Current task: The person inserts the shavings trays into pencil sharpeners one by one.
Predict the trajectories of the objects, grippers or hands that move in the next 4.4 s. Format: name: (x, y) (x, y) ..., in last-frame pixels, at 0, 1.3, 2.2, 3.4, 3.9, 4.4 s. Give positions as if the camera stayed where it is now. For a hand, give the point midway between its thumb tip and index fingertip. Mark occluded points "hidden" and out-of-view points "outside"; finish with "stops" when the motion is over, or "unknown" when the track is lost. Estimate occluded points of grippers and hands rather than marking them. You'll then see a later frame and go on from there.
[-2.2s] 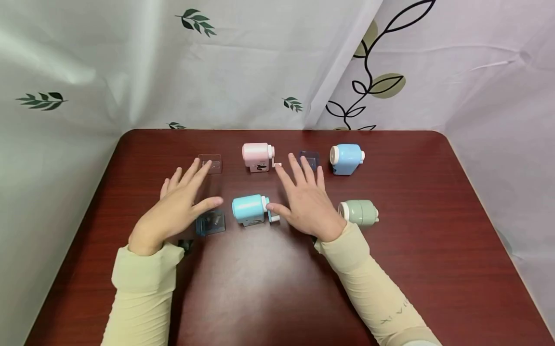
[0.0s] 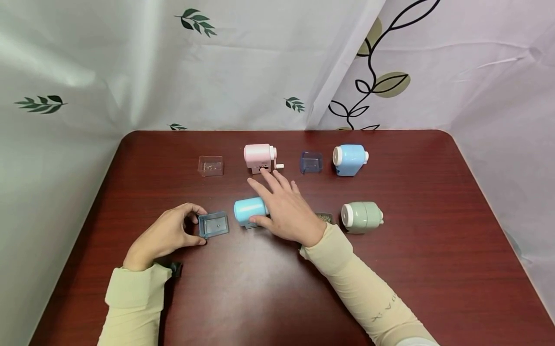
translucent teal shavings tray: (213, 225) (226, 217) (232, 216) (239, 217) stops
left hand: (198, 231) (212, 221) (217, 219) (228, 220) (232, 219) (233, 218)
right hand: (244, 200) (242, 211) (247, 211) stops

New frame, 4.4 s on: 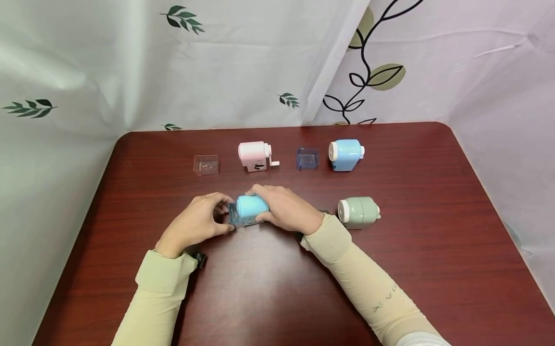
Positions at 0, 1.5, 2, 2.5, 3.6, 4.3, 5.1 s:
left hand: (228, 218) (234, 218) (235, 218) (234, 218) (233, 201) (288, 197) (308, 219)
right hand: (244, 210) (244, 212) (243, 212) (240, 211) (278, 189) (333, 180) (353, 201)

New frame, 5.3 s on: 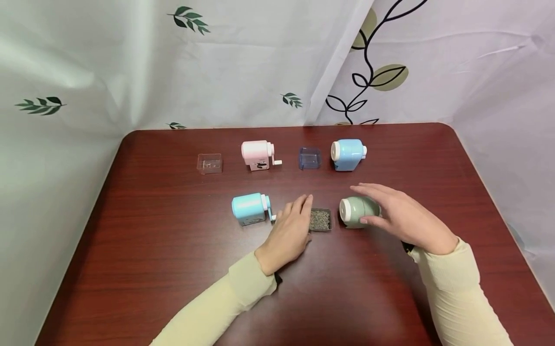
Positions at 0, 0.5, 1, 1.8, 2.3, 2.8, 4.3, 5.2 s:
gray tray with dark speckled shavings: (320, 220) (321, 219) (324, 218) (333, 216) (336, 216) (339, 215) (343, 220) hidden
left hand: (308, 216) (311, 218) (315, 217) (325, 216) (330, 216) (333, 215) (342, 214) (346, 212)

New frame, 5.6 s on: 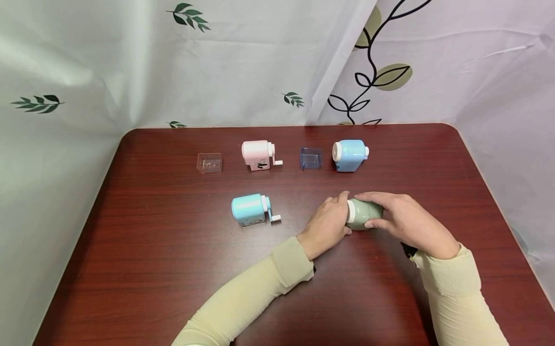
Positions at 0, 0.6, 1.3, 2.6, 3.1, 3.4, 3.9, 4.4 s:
translucent pink shavings tray: (209, 162) (209, 162) (209, 162) (209, 162) (209, 162) (209, 162) (212, 161) (222, 159)
left hand: (348, 214) (341, 207) (288, 169) (192, 160) (196, 164) (198, 165) (200, 163) (211, 161)

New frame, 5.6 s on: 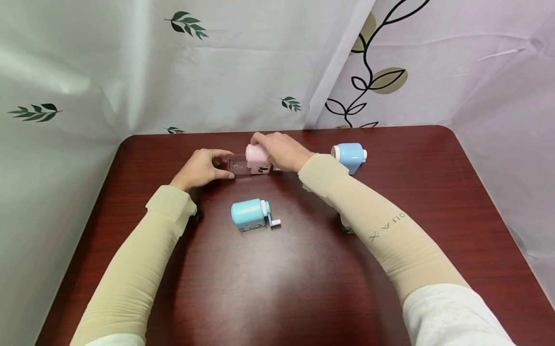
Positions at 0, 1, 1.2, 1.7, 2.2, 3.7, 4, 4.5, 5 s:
left hand: (228, 166) (237, 165) (239, 165) (239, 164) (243, 164) (247, 166) (247, 166) (245, 166) (242, 160)

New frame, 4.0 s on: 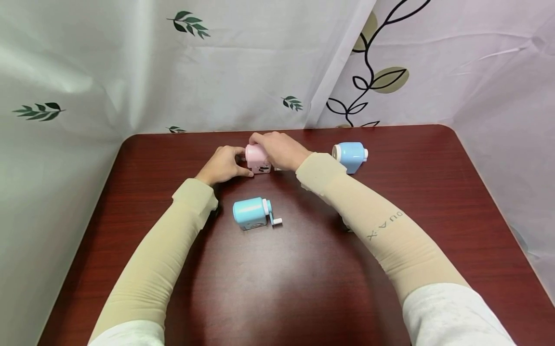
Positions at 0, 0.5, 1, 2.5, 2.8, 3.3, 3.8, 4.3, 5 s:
left hand: (248, 165) (246, 165) (243, 159) (289, 129) (297, 145) (301, 164) (301, 166) (302, 167) (311, 164)
right hand: (255, 150) (253, 152) (250, 151) (320, 132) (332, 136) (344, 149) (345, 152) (344, 154) (349, 153)

